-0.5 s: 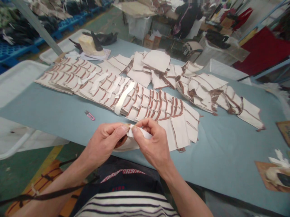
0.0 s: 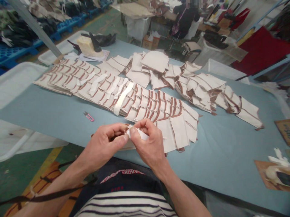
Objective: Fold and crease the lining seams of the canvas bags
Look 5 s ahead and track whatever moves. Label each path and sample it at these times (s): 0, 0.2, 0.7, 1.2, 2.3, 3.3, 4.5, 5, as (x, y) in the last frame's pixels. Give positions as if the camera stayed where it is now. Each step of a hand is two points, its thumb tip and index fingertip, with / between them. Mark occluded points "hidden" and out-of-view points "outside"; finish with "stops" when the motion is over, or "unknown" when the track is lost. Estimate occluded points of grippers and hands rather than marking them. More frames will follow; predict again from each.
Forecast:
cream canvas bag with brown lining: (127, 142) (127, 142) (123, 138) (120, 150) (125, 158) (134, 153) (127, 154) (127, 152)
white fabric strip: (139, 134) (137, 135) (139, 137) (134, 158) (136, 191) (140, 179) (134, 187) (160, 200)
left hand: (130, 137)/(130, 139) (129, 137)/(131, 140) (127, 137)/(131, 142) (124, 141)/(126, 150) (115, 148)/(128, 153) (128, 140)/(121, 154) (136, 148)/(111, 164) (153, 202)/outside
right hand: (131, 129)/(135, 132) (130, 130)/(134, 133) (131, 133)/(134, 135) (128, 139)/(134, 141) (131, 151)/(142, 154) (140, 144)/(141, 149) (129, 150)/(135, 155) (149, 216)/(144, 162)

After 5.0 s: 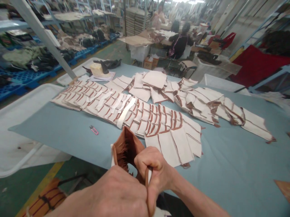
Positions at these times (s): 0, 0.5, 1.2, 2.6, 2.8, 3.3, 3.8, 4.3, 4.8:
cream canvas bag with brown lining: (129, 163) (135, 157) (140, 170) (134, 159) (135, 162) (136, 160) stops
white fabric strip: (159, 212) (155, 201) (165, 159) (160, 170) hidden hidden hidden hidden hidden
left hand: (150, 209)/outside (153, 176)/(131, 180) (131, 154)/(131, 159) (127, 146)/(127, 156) (127, 148)/(128, 155) (131, 147)/(132, 153) (130, 147)/(131, 153) (133, 146)/(130, 155) (133, 145)/(130, 152)
right hand: outside/(145, 175) (134, 173)/(145, 168) (154, 133)/(160, 142) (134, 143)/(136, 147) (133, 144)/(137, 148) (133, 143)/(139, 146) (132, 144)/(138, 145) (136, 142)/(140, 145) (135, 142)/(141, 145)

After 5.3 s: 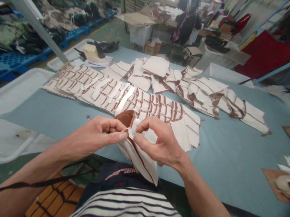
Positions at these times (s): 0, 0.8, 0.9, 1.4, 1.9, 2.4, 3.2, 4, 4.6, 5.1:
cream canvas bag with brown lining: (135, 146) (131, 143) (132, 144) (129, 144) (131, 150) (131, 149) (129, 145) (129, 148) (132, 151) (128, 150)
white fabric strip: (135, 125) (134, 122) (133, 122) (132, 123) (131, 125) (129, 126) (131, 124) hidden hidden (127, 124)
left hand: (131, 138)/(128, 142) (129, 134)/(129, 141) (128, 133)/(128, 140) (122, 139)/(124, 145) (123, 139)/(124, 146) (122, 139)/(124, 147) (127, 137)/(125, 146) (123, 135)/(121, 145) (127, 136)/(121, 147) (124, 131)/(124, 143)
right hand: (136, 132)/(139, 135) (132, 136)/(134, 140) (131, 136)/(133, 140) (128, 137)/(132, 143) (127, 139)/(133, 143) (130, 142)/(134, 143) (130, 136)/(132, 139) (127, 135)/(132, 138) (128, 139)/(134, 139) (133, 128)/(135, 131)

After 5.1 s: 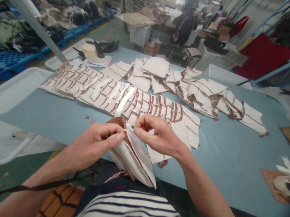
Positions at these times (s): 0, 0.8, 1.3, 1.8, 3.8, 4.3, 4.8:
cream canvas bag with brown lining: (130, 153) (123, 155) (122, 144) (117, 148) hidden hidden (89, 122)
white fabric strip: (129, 127) (131, 129) (133, 131) (127, 138) hidden hidden (104, 107)
white fabric strip: (121, 94) (121, 94) (121, 94) (121, 94) (122, 97) (109, 79) (104, 82)
left hand: (126, 133)/(126, 145) (125, 139)/(124, 145) (126, 143)/(123, 155) (119, 147)/(120, 152) unknown
right hand: (135, 131)/(138, 134) (126, 139)/(131, 141) (125, 149)/(130, 154) (122, 153)/(127, 157) (129, 87)/(129, 88) (112, 72)/(116, 75) (101, 77)/(113, 92)

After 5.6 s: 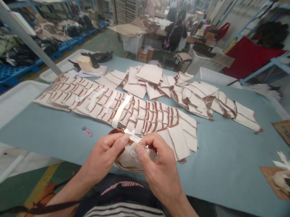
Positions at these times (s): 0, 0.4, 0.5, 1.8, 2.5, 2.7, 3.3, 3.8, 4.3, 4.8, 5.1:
cream canvas bag with brown lining: (129, 154) (125, 153) (124, 154) (122, 144) (118, 152) (114, 154) (113, 167) (117, 178) (116, 167) (119, 181) (123, 185)
white fabric strip: (131, 134) (128, 134) (126, 135) (125, 129) (119, 131) (116, 134) hidden hidden hidden hidden hidden
white fabric strip: (135, 151) (128, 145) (126, 144) (130, 133) (120, 137) (117, 145) (110, 161) (115, 186) (119, 183) hidden hidden
left hand: (130, 136)/(118, 154) (127, 137)/(116, 154) (127, 137)/(116, 154) (125, 140)/(126, 147) (120, 143)/(123, 148) (117, 147)/(122, 152) (115, 151)/(113, 158) (121, 150)/(116, 157) (116, 148)/(118, 154) (118, 161)/(123, 170) (113, 159)/(112, 168)
right hand: (138, 145)/(139, 153) (133, 142)/(135, 149) (132, 142)/(134, 149) (128, 139)/(132, 141) (123, 138)/(127, 143) (122, 142)/(126, 146) (120, 145)/(119, 140) (119, 155)/(123, 152) (127, 186)/(135, 202) (113, 179)/(111, 150) (102, 176)/(125, 166)

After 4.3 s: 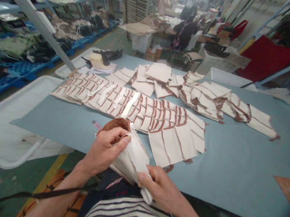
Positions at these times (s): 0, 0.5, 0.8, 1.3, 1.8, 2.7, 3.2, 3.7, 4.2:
cream canvas bag with brown lining: (128, 156) (135, 164) (137, 170) (142, 166) (130, 160) (132, 148) (127, 138) (130, 142) (143, 154)
white fabric strip: hidden hidden hidden hidden (138, 137) (144, 133) hidden hidden hidden
white fabric strip: (138, 163) (147, 185) (137, 184) (142, 175) (131, 166) (151, 159) (144, 152) (144, 178) (151, 134)
left hand: (129, 138)/(130, 144) (133, 147)/(137, 157) (128, 146)/(126, 154) (131, 144)/(134, 148) (123, 144)/(124, 148) (136, 153)/(144, 153) (134, 144)/(142, 143) (137, 142)/(142, 141) (141, 146)/(143, 156)
right hand: (137, 174)/(144, 190) (130, 160)/(130, 135) (118, 159)/(138, 153) (146, 131)/(144, 150) (137, 153)/(138, 155) (140, 146)/(147, 156) (136, 142)/(146, 155) (131, 183)/(150, 188) (149, 133)/(147, 138)

